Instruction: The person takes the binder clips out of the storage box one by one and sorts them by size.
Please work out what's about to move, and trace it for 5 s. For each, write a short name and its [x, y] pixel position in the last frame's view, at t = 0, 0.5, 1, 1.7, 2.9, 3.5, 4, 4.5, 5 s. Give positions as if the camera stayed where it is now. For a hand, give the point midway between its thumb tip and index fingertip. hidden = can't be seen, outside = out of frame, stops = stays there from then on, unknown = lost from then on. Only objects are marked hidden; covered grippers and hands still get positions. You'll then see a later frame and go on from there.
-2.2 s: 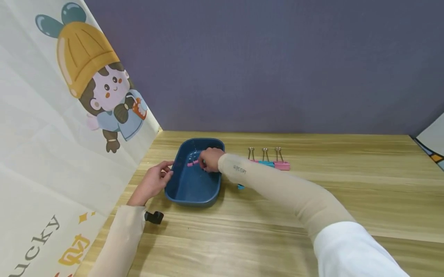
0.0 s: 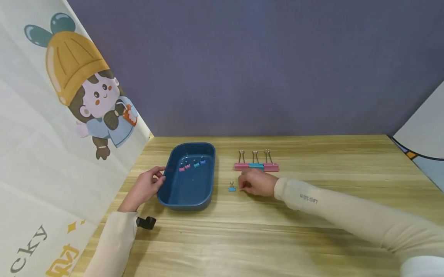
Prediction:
small blue binder clip: [203, 162] [203, 162] [203, 162] [203, 162] hidden hidden hidden [197, 156] [210, 149]
right hand: [243, 192] [240, 194] [236, 187] [222, 168] [199, 163] [202, 163] [201, 164] [198, 156] [213, 151]

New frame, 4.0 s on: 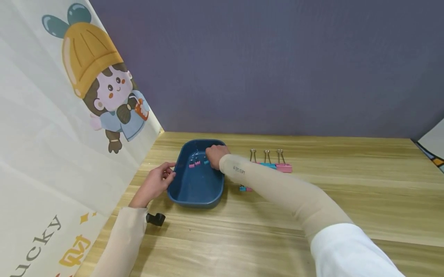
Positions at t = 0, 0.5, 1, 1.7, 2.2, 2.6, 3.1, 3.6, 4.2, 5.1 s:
small blue binder clip: hidden [208, 154] [222, 147] [248, 165] [259, 185] [257, 190] stops
right hand: [212, 161] [209, 153] [224, 149] [250, 168] [262, 189] [260, 194] [258, 192] [254, 177] [235, 165] [204, 164]

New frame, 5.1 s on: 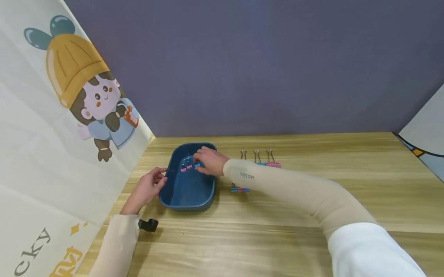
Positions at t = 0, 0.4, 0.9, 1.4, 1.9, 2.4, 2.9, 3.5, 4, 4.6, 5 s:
small teal binder clip: [197, 165] hidden hidden hidden hidden [200, 159] [208, 160] [235, 172] [251, 182] [253, 190] [252, 189]
right hand: [195, 167] [194, 164] [193, 164] [196, 168] [198, 170] [201, 160] [210, 161] [237, 174] [255, 185] [256, 194] [254, 192]

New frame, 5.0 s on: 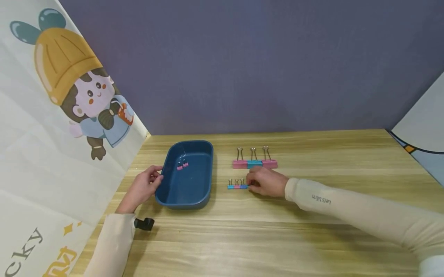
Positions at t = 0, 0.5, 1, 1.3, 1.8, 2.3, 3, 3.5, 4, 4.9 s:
small pink binder clip: [185, 165] [185, 165] [185, 165] [185, 165] [185, 165] [185, 165] [184, 166] [188, 166] [191, 165] [224, 159]
right hand: [251, 190] [242, 178] [221, 165] [208, 162] [193, 168] [183, 165] [186, 169] [190, 172] [194, 165] [227, 160]

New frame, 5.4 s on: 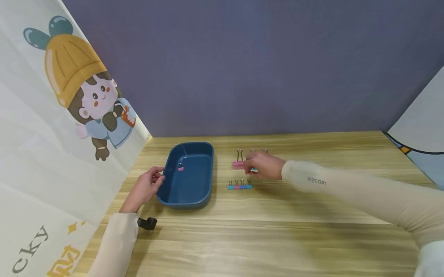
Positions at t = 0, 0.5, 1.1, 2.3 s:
small pink binder clip: [247, 173] [256, 186] [253, 186] [266, 170]
left hand: [164, 174] [164, 174] [163, 174] [178, 167]
right hand: [250, 175] [261, 189] [255, 189] [233, 152]

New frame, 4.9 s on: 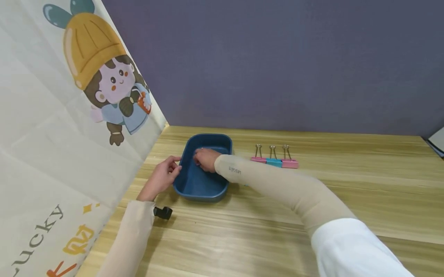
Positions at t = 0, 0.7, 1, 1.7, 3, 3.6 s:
small pink binder clip: [196, 162] [204, 163] [218, 153] [232, 156] [282, 178] [275, 187]
right hand: [201, 166] [206, 164] [219, 154] [234, 157] [285, 181] [279, 192]

